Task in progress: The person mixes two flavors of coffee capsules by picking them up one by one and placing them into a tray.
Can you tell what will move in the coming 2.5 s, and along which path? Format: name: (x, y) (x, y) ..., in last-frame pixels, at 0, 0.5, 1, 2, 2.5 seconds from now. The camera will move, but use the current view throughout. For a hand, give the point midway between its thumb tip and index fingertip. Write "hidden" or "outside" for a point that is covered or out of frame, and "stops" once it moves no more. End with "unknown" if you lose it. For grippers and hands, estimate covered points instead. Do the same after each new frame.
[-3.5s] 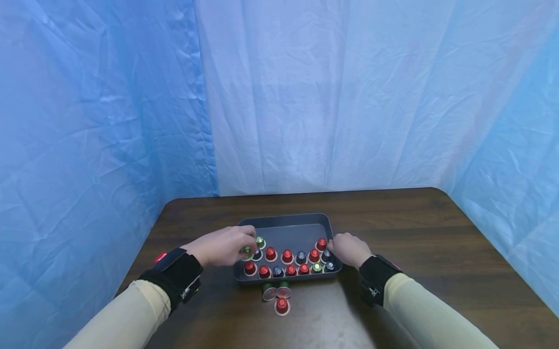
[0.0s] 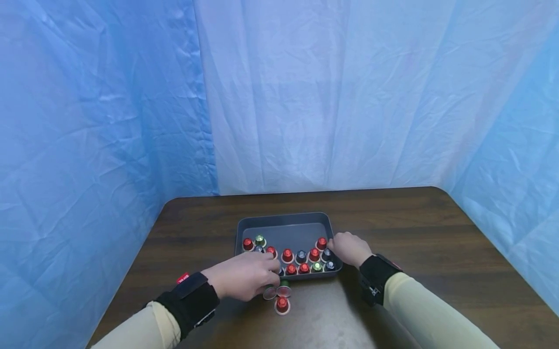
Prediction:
green coffee capsule: (269, 292) (269, 293) (268, 293) (275, 275) (271, 250)
left hand: (269, 293) (270, 295) (268, 293) (272, 278) (265, 255)

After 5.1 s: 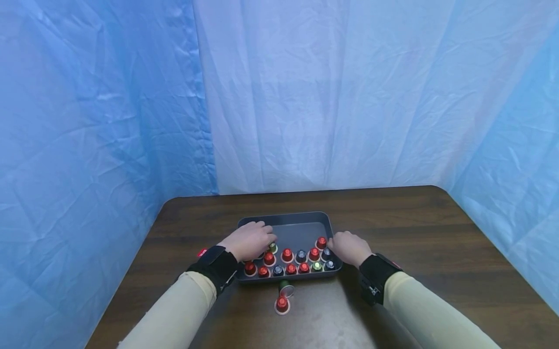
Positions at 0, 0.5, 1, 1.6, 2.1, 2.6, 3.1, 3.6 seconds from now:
red coffee capsule: (282, 303) (282, 303) (282, 303) (282, 303) (284, 306) (285, 308) (287, 310) (287, 281)
left hand: (270, 248) (276, 258) (285, 272) (289, 301) (287, 315) (286, 317) (287, 314) (287, 286)

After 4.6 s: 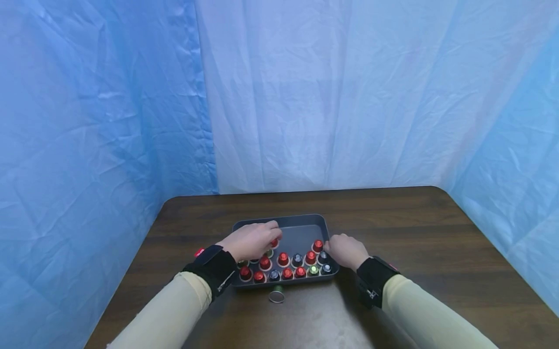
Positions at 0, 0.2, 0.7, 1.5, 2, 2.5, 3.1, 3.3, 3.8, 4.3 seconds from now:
left hand: (275, 248) (276, 248) (280, 251) (279, 256) (279, 257) (283, 268) (285, 288) (287, 296) (283, 304) (276, 315)

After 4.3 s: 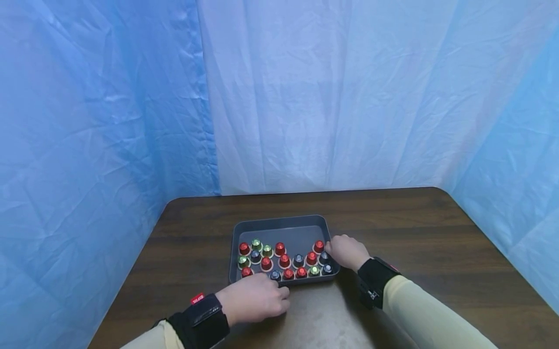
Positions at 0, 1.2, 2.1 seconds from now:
left hand: (277, 314) (290, 299) (278, 256)

